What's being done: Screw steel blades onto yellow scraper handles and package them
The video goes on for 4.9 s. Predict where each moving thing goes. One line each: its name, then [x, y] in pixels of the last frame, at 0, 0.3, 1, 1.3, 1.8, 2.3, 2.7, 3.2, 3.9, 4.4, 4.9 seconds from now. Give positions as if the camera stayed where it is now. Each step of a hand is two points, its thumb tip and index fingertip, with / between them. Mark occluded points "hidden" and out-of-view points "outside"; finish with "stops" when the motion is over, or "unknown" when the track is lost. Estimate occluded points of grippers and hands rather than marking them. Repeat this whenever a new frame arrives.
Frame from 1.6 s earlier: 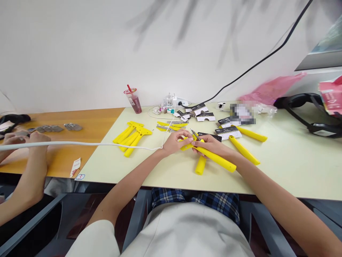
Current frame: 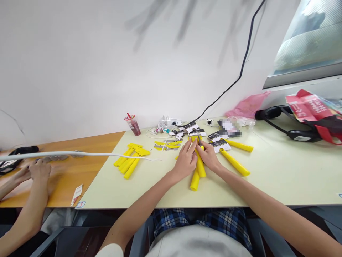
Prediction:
yellow scraper: [199, 158] [197, 158] [183, 153] [166, 150] [164, 150] [163, 149] [162, 148] [161, 149] [164, 150] [164, 153] [165, 153]
green and yellow screwdriver: [202, 146] [200, 148] [195, 151] [193, 130] [184, 126] [181, 130] [181, 133] [180, 127] [172, 127] stops
left hand: [195, 154]/[198, 139] [197, 151]/[195, 139] [187, 142]/[179, 140] [170, 141]/[165, 139] [166, 144]/[163, 143] [165, 144]/[161, 143] [164, 144]/[160, 142] [163, 143]/[160, 143] [166, 144]/[164, 144] stops
right hand: [193, 143]/[198, 149] [191, 144]/[188, 144] [186, 149]/[184, 143] [182, 133]/[191, 133] [181, 130]/[181, 128] [178, 132]/[179, 132] [178, 135]/[179, 135] [179, 129]/[178, 127] [173, 128]/[170, 126] stops

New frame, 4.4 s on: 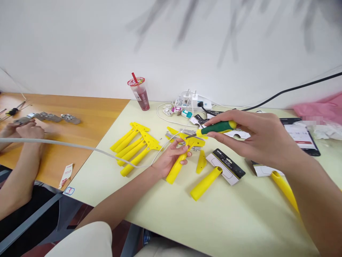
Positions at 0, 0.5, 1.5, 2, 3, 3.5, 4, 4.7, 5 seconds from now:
green and yellow screwdriver: [212, 129] [214, 131] [211, 132] [209, 140] [205, 133] [209, 135] [214, 136] [208, 135] [212, 136]
right hand: [213, 132]/[207, 126] [214, 135]/[209, 127] [210, 136]/[206, 129] [211, 144]/[203, 139] [202, 140]/[196, 132] [207, 142]/[199, 136] [209, 145]/[201, 134] [201, 140]/[199, 135] [206, 143]/[198, 134]

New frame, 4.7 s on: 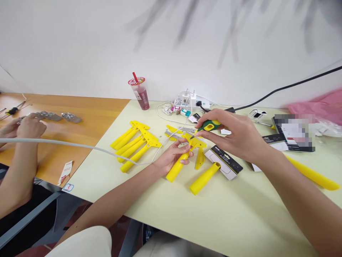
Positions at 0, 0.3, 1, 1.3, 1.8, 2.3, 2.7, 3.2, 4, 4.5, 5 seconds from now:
right hand: [198, 133]/[197, 129] [203, 136]/[195, 127] [201, 130]/[204, 127] [206, 131]/[200, 125] [204, 132]/[200, 128] [199, 131]/[200, 129] [200, 133]/[199, 131] [198, 134]/[198, 131] [198, 135]/[197, 132] [196, 136]/[197, 129] [200, 134]/[195, 129]

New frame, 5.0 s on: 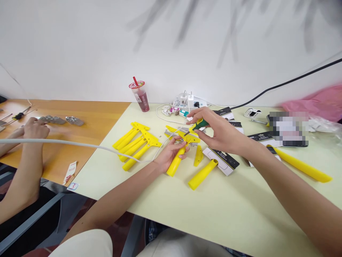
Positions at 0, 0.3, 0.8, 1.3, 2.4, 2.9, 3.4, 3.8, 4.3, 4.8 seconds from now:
yellow scraper: [181, 152] [181, 152] [182, 153] [177, 149] [165, 137] [166, 138] [172, 144] stops
green and yellow screwdriver: [199, 126] [199, 126] [199, 127] [195, 125] [188, 134] [190, 133] [205, 120] [203, 122] stops
left hand: [189, 143]/[180, 138] [189, 144]/[181, 139] [190, 145]/[182, 140] [185, 142]/[178, 134] [167, 131]/[162, 123] [170, 132]/[164, 124] [179, 137]/[175, 132] stops
right hand: [196, 132]/[191, 126] [194, 131]/[194, 127] [191, 129]/[194, 129] [194, 129]/[189, 125] [185, 139]/[186, 135] [188, 137]/[188, 133] [200, 124]/[202, 119] [199, 126]/[199, 122] stops

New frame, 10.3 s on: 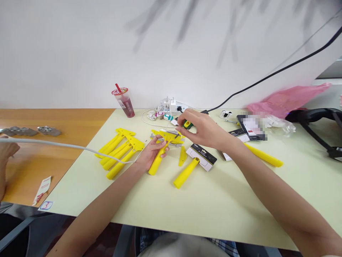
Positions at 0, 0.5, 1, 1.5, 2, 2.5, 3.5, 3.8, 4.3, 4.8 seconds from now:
green and yellow screwdriver: [185, 126] [183, 127] [182, 128] [181, 126] [181, 126] [177, 129] [176, 131] [178, 129] [179, 126] [210, 108]
left hand: [169, 143]/[163, 137] [169, 143]/[163, 138] [168, 143]/[161, 138] [167, 142]/[161, 137] [167, 143]/[160, 137] [167, 142]/[160, 137] [167, 142]/[160, 137] [167, 142]/[161, 138] [168, 141]/[161, 137] [160, 140]/[155, 133]
right hand: [180, 128]/[181, 128] [179, 129]/[180, 127] [181, 131]/[177, 128] [182, 129]/[175, 124] [181, 128]/[177, 125] [177, 132]/[172, 130] [174, 135]/[173, 131] [172, 133]/[175, 124] [172, 128]/[175, 121] [203, 110]/[207, 112]

